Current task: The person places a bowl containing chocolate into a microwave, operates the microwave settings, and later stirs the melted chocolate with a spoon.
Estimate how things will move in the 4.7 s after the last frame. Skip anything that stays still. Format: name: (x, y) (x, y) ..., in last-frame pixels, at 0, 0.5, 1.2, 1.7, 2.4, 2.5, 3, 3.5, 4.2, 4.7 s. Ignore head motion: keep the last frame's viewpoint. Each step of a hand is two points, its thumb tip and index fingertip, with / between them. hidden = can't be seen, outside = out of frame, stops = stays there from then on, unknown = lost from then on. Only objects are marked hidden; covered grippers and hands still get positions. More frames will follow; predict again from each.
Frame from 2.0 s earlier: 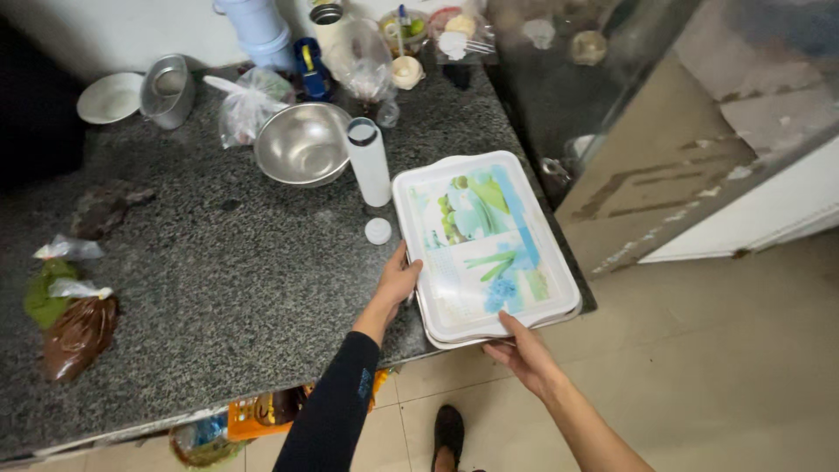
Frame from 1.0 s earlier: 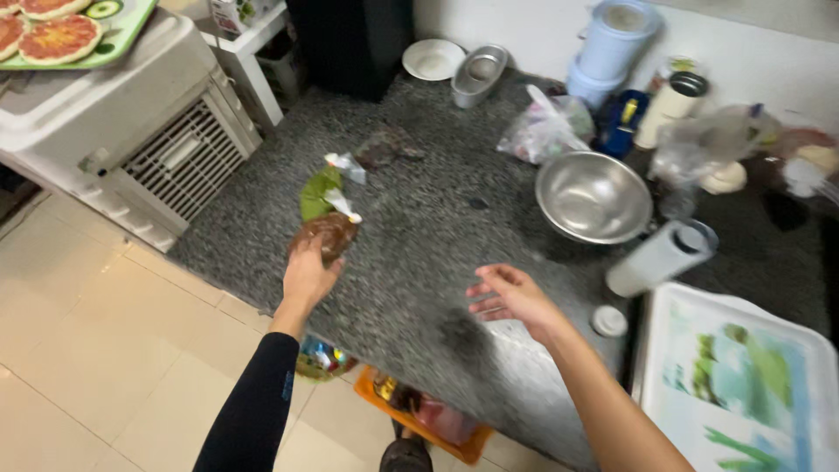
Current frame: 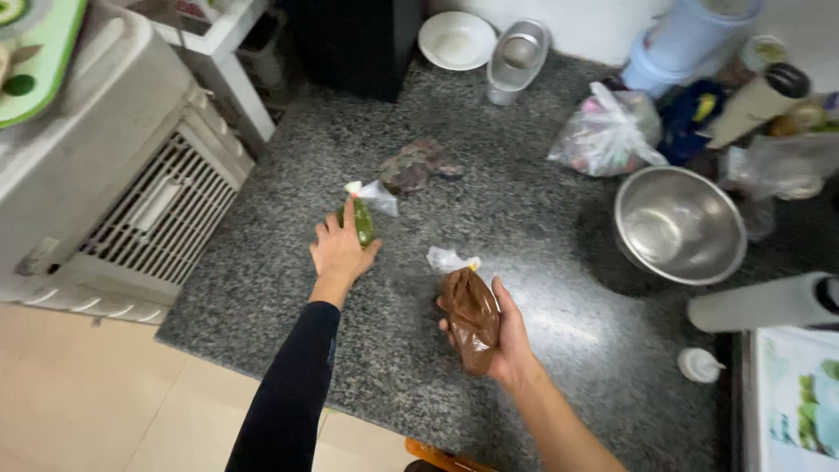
brown piping bag: (469, 315) (458, 360) outside outside outside outside outside outside outside hidden
green piping bag: (359, 220) (377, 312) outside outside outside outside outside hidden hidden hidden
left hand: (378, 248)/(346, 200) (367, 316)/(371, 277) outside outside outside unknown
right hand: (496, 279)/(452, 282) (495, 324)/(441, 325) outside outside outside outside outside outside outside unknown

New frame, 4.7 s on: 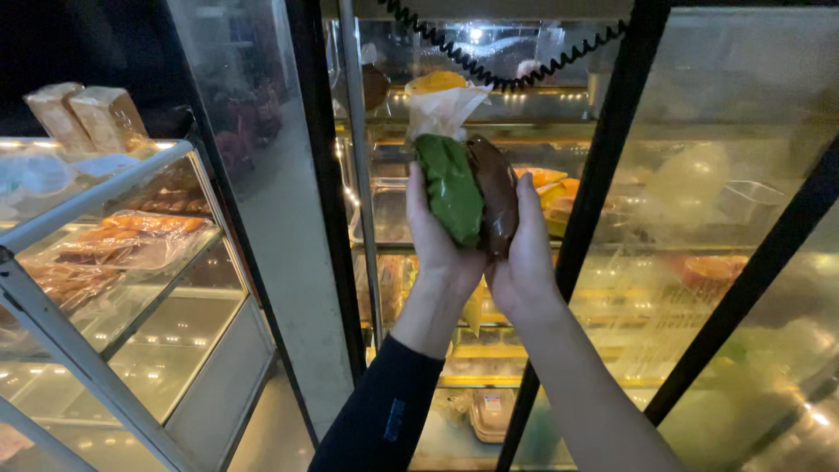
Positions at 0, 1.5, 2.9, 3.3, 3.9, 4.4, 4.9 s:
brown piping bag: (494, 197) (448, 105) (446, 99) (446, 99) (446, 99) hidden hidden
green piping bag: (450, 187) (414, 101) (405, 95) (413, 100) (433, 112) hidden hidden
sliding glass fridge door: (734, 249) (734, 249) (734, 249) (699, 235) (634, 261) (487, 285) (382, 312)
left hand: (411, 169)/(464, 151) (416, 89)/(403, 75) (412, 72)/(398, 76) (421, 84)/(402, 72) (435, 282)/(433, 259) (230, 344)/(230, 316) (71, 401)/(80, 368)
right hand: (529, 179)/(487, 164) (467, 81)/(468, 78) (563, 170)/(568, 161) (607, 212)/(589, 211) (538, 242)/(513, 229) (334, 281)/(319, 251) (197, 297)/(198, 265)

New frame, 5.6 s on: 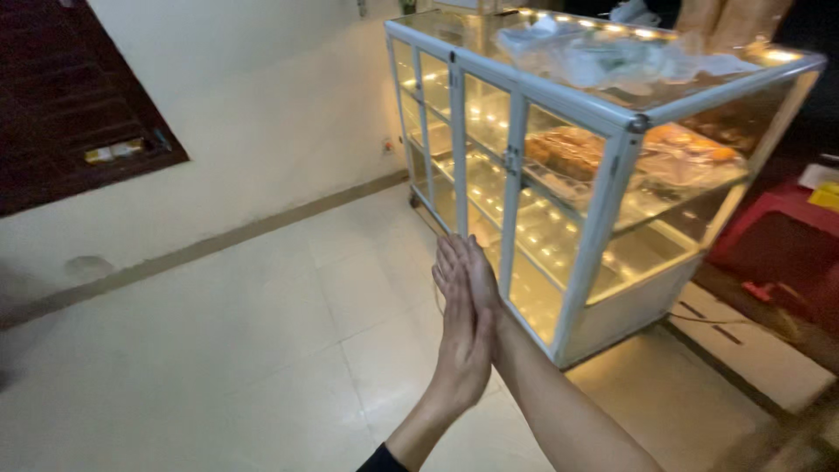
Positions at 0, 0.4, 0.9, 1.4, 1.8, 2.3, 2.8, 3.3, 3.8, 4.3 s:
left hand: (487, 312)/(459, 263) (325, 167)/(348, 172) (289, 92)/(307, 99) (330, 38)/(343, 43) outside outside outside outside outside outside
right hand: (469, 232)/(446, 227) (341, 180)/(338, 169) (323, 101)/(345, 82) (426, 42)/(456, 27) (482, 13)/(522, 6) (524, 29)/(560, 12) (541, 38)/(554, 35) (542, 24)/(568, 13) outside outside

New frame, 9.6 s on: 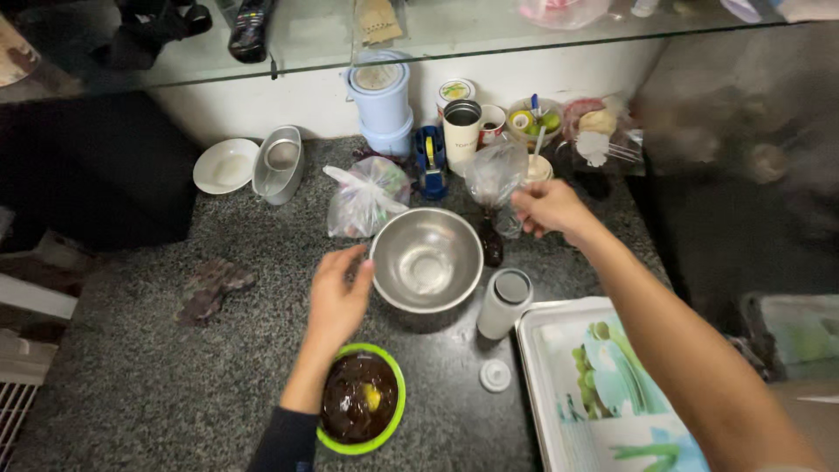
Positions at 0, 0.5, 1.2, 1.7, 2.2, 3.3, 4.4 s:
clear piping bag with dark chocolate: (492, 203) (508, 218) (611, 108) (595, 108) stops
red and white paper cup: (490, 123) (490, 123) (490, 123) (490, 123) (506, 112) (535, 125) (284, 312)
left hand: (369, 266)/(361, 250) (457, 207)/(455, 195) (514, 145)/(509, 138) (503, 127)/(497, 121) (490, 139)/(486, 133) (489, 146)/(484, 139) (268, 325)/(265, 312)
right hand: (511, 200)/(513, 209) (490, 238)/(500, 232) (609, 109)/(608, 109) (554, 93)/(555, 93) (509, 132)/(511, 118) (534, 142)/(540, 140) (306, 333)/(307, 319)

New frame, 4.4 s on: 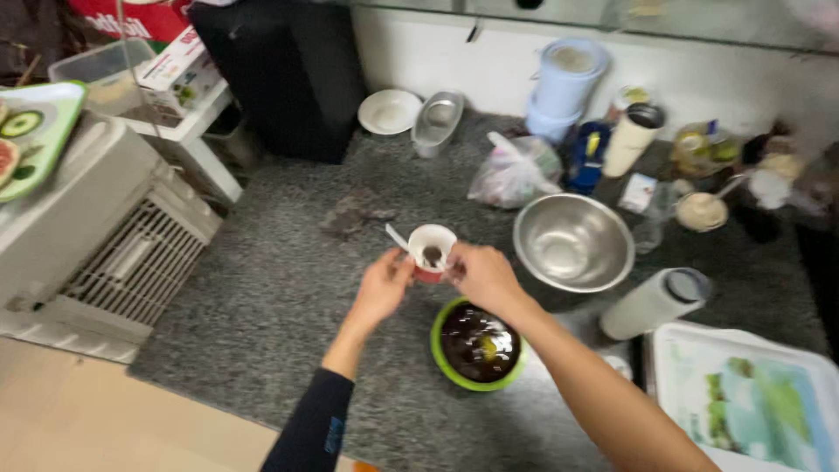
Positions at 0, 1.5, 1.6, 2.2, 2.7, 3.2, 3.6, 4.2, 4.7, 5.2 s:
green bowl of chocolate: (478, 344) (478, 344) (478, 344) (470, 339) (470, 343) (463, 344) (462, 340) (458, 344) (461, 347) (447, 347)
red and white paper cup: (431, 252) (391, 294) stops
small spoon: hidden (393, 299) (391, 300) (467, 350) (468, 338) (473, 361) (473, 340) (452, 326) stops
left hand: (412, 260)/(404, 250) (386, 290)/(390, 291) (380, 290)/(384, 292) (469, 356)/(470, 355) (459, 340)/(461, 339) (461, 358)/(464, 356) (464, 339)/(466, 338) (446, 328)/(449, 327) (438, 330)/(431, 333) (452, 312)/(446, 306)
right hand: (447, 275)/(451, 262) (415, 310)/(423, 277) (444, 298)/(451, 270) (510, 330)/(509, 322) (505, 331)/(502, 322) (501, 331)/(497, 323) (501, 334)/(499, 327) (496, 339)/(494, 332) (498, 336)/(496, 334) (487, 345)/(489, 348)

